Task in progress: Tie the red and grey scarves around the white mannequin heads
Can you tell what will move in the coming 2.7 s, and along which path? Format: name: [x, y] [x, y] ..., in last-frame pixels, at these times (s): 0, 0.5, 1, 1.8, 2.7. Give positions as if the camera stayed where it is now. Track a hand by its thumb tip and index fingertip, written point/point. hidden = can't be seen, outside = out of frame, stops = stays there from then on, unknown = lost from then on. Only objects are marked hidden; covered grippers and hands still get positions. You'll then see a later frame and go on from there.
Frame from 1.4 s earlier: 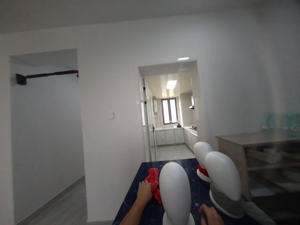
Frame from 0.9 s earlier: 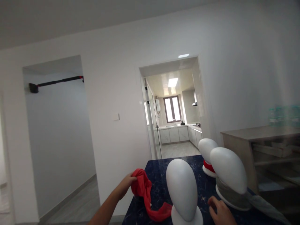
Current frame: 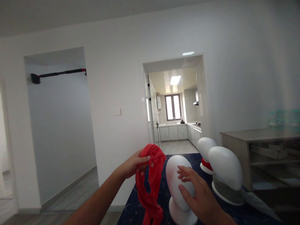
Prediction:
red scarf: [154, 175] [166, 166] [174, 156] [186, 147] [161, 180]
left hand: [152, 157]/[152, 160] [158, 143]/[159, 145] [165, 128]/[169, 132] [159, 127]/[158, 130] [152, 177]/[152, 178]
right hand: [182, 186]/[178, 169] [163, 178]/[163, 168] [179, 181]/[167, 169] [208, 161]/[206, 162] [193, 189]/[191, 181]

